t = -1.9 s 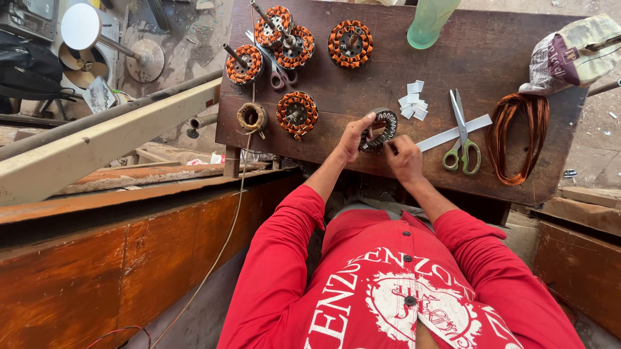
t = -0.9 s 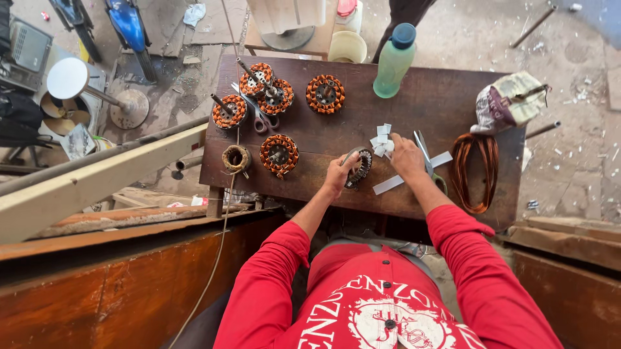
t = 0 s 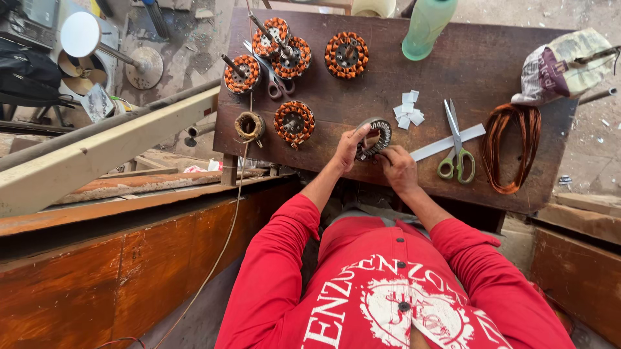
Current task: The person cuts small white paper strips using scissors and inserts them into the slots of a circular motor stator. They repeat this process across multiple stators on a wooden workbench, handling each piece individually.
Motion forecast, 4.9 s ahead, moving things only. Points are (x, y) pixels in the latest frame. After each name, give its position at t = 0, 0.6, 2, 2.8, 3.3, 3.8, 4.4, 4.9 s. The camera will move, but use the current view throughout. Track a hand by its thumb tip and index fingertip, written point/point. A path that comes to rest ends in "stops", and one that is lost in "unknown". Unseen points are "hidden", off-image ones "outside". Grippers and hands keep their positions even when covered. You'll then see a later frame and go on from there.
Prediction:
dark slotted stator ring: (372, 139) (369, 149) (370, 140) (372, 144) (404, 146) (386, 140) (369, 140) (372, 139)
left hand: (366, 126)/(375, 131) (365, 132)/(372, 141) (365, 123)/(375, 132) (369, 133)/(376, 140) (406, 134)/(408, 132) (384, 123)/(393, 132) (361, 122)/(377, 130) (359, 125)/(376, 133)
right hand: (379, 157)/(383, 153) (420, 137)/(425, 125) (383, 160)/(383, 156) (401, 139)/(404, 127) (380, 113)/(384, 100) (407, 162)/(415, 154) (384, 158)/(385, 154) (382, 160)/(383, 150)

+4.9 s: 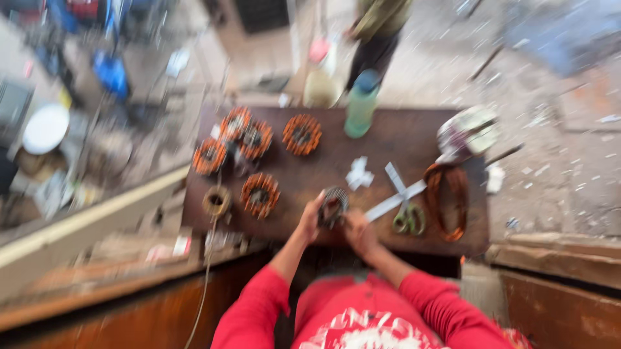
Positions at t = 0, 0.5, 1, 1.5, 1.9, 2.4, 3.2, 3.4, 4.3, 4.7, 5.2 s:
small white paper piece: hidden hidden hidden (367, 212) (352, 222) hidden hidden hidden hidden hidden hidden
left hand: (320, 196)/(336, 201) (321, 200)/(337, 206) (335, 196)/(339, 202) (329, 195)/(334, 203) (327, 196)/(336, 199) (326, 197)/(336, 200) (326, 199)/(335, 206) (324, 199)/(335, 205) (325, 198)/(336, 202) (320, 194)/(328, 193) (322, 200)/(334, 202)
right hand: (345, 225)/(344, 216) (349, 221)/(348, 213) (362, 183)/(366, 178) (368, 214)/(366, 205) (354, 228)/(355, 223) (344, 226)/(345, 219) (350, 189)/(358, 184) (361, 189)/(362, 185) (345, 228)/(345, 223) (344, 224)/(344, 226) (346, 223)/(345, 214)

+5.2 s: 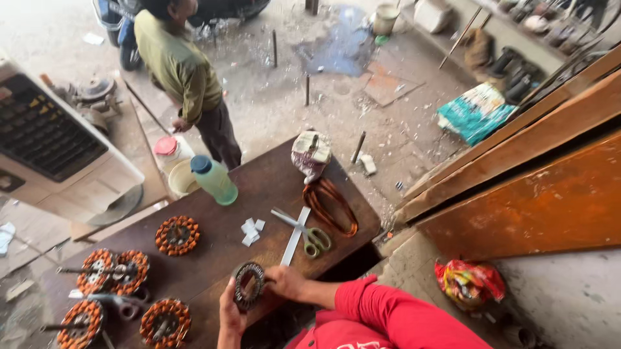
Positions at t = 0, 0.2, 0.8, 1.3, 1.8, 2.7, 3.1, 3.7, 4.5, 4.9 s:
dark slotted stator ring: (248, 286) (245, 290) (255, 291) (256, 292) (256, 296) (262, 280) (261, 274) (263, 284) (264, 278) (258, 285)
small white paper piece: hidden hidden hidden hidden hidden (277, 230) (290, 262) (283, 291) hidden hidden
left hand: (230, 284)/(245, 277) (232, 285)/(242, 278) (241, 288)/(253, 287) (243, 289)/(253, 286) (250, 291)/(259, 288) (254, 272)/(260, 264) (251, 265)/(261, 261) (245, 279)/(254, 273) (252, 276)/(260, 264) (242, 279)/(258, 279)
right hand: (266, 290)/(261, 282) (268, 275)/(261, 267) (269, 228)/(264, 220) (261, 237)/(258, 228) (252, 231)/(251, 228) (281, 231)/(275, 224) (294, 259)/(287, 257) (281, 289)/(279, 283) (277, 283)/(277, 273) (275, 247)/(272, 241)

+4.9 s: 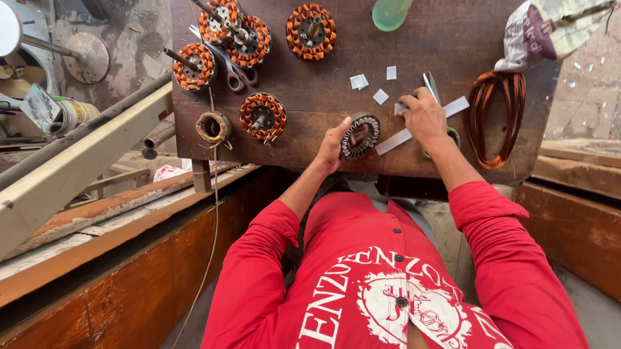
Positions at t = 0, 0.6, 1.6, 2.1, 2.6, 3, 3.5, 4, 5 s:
dark slotted stator ring: (360, 137) (371, 128) (371, 131) (365, 136) (366, 131) (365, 130) (365, 131) (366, 139) (367, 123)
small white paper piece: (400, 109) (381, 147) hidden hidden hidden hidden hidden hidden hidden
small white paper piece: (380, 96) (380, 96) (380, 96) (379, 100) (402, 122) (382, 148) hidden hidden hidden
small white paper piece: (361, 81) (361, 81) (361, 81) (361, 81) (361, 81) (361, 81) (361, 81) (361, 81) (380, 139)
left hand: (348, 121)/(362, 130) (360, 113)/(373, 117) (362, 120)/(373, 125) (352, 117)/(365, 121) (352, 115)/(366, 126) (353, 110)/(366, 120) (353, 114)/(369, 121) (355, 128)/(366, 129) (356, 109)/(369, 114)
right hand: (401, 111)/(402, 101) (383, 153)/(387, 145) (381, 147)/(385, 140) (383, 97)/(391, 84) (403, 122)/(399, 111) (381, 154)/(384, 147) (373, 152)/(376, 144) (392, 126)/(400, 117) (381, 145)/(385, 139)

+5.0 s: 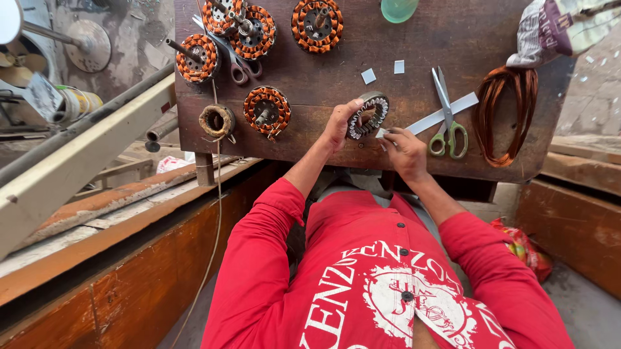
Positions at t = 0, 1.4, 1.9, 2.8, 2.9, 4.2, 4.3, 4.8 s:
dark slotted stator ring: (368, 116) (361, 125) (373, 116) (381, 120) (380, 124) (336, 124) stops
long white paper strip: (441, 114) (441, 114) (441, 114) (441, 114) (441, 114) (441, 114) (441, 114) (392, 152)
small white paper piece: (369, 76) (364, 76) (412, 121) (425, 133) (426, 137) (383, 168) stops
left hand: (357, 102)/(370, 107) (356, 117)/(365, 120) (362, 101)/(372, 98) (372, 119)/(370, 128) (371, 121)/(369, 129) (321, 116)/(312, 113) (322, 113)/(313, 111) (355, 169)/(356, 172)
right hand: (382, 139)/(386, 133) (367, 77)/(367, 64) (404, 126)/(411, 114) (421, 135)/(423, 132) (424, 135)/(425, 133) (385, 163)/(388, 157) stops

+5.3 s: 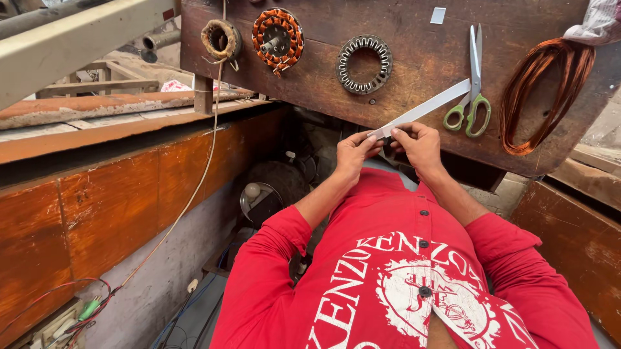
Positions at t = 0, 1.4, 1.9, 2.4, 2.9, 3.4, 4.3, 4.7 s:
green-handled scissors: (475, 89) (393, 148) (403, 139) (453, 96) (453, 102) (431, 85) (408, 130) (451, 95)
long white paper strip: (420, 110) (434, 99) (438, 92) (438, 92) (438, 90) (450, 92) (443, 81) (451, 75)
small white paper piece: (387, 131) (375, 123) (383, 139) (419, 123) (420, 128) (407, 115) (393, 97) (386, 96)
small white paper piece: hidden hidden (379, 136) (366, 67) stops
left hand: (372, 137)/(376, 132) (374, 125)/(377, 121) (379, 136)/(381, 134) (369, 65)/(364, 56) (395, 116)/(390, 110) (400, 115)/(404, 108) (390, 97)/(391, 93) (383, 97)/(381, 96)
right hand: (396, 132)/(394, 131) (395, 176)/(390, 141) (392, 164)/(400, 126) (426, 122)/(449, 92) (427, 128)/(449, 98) (414, 111)/(437, 71) (403, 152)/(401, 122) (433, 134)/(454, 104)

